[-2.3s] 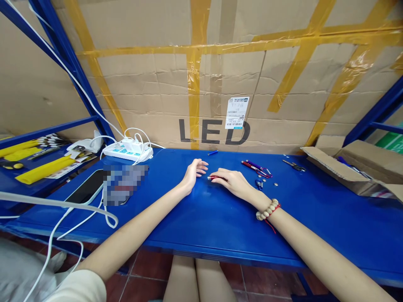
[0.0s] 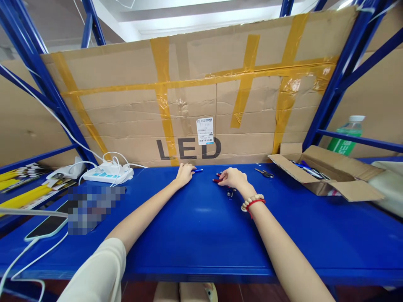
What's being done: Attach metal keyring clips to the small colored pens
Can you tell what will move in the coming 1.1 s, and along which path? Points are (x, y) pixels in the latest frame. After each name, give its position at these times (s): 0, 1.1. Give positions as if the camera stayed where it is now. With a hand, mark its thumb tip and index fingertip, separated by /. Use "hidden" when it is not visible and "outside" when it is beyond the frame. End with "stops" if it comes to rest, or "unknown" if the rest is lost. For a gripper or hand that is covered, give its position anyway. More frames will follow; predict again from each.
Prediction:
small blue pen: (198, 171) (214, 183)
left hand: (194, 171)/(198, 171) (206, 200)/(206, 197)

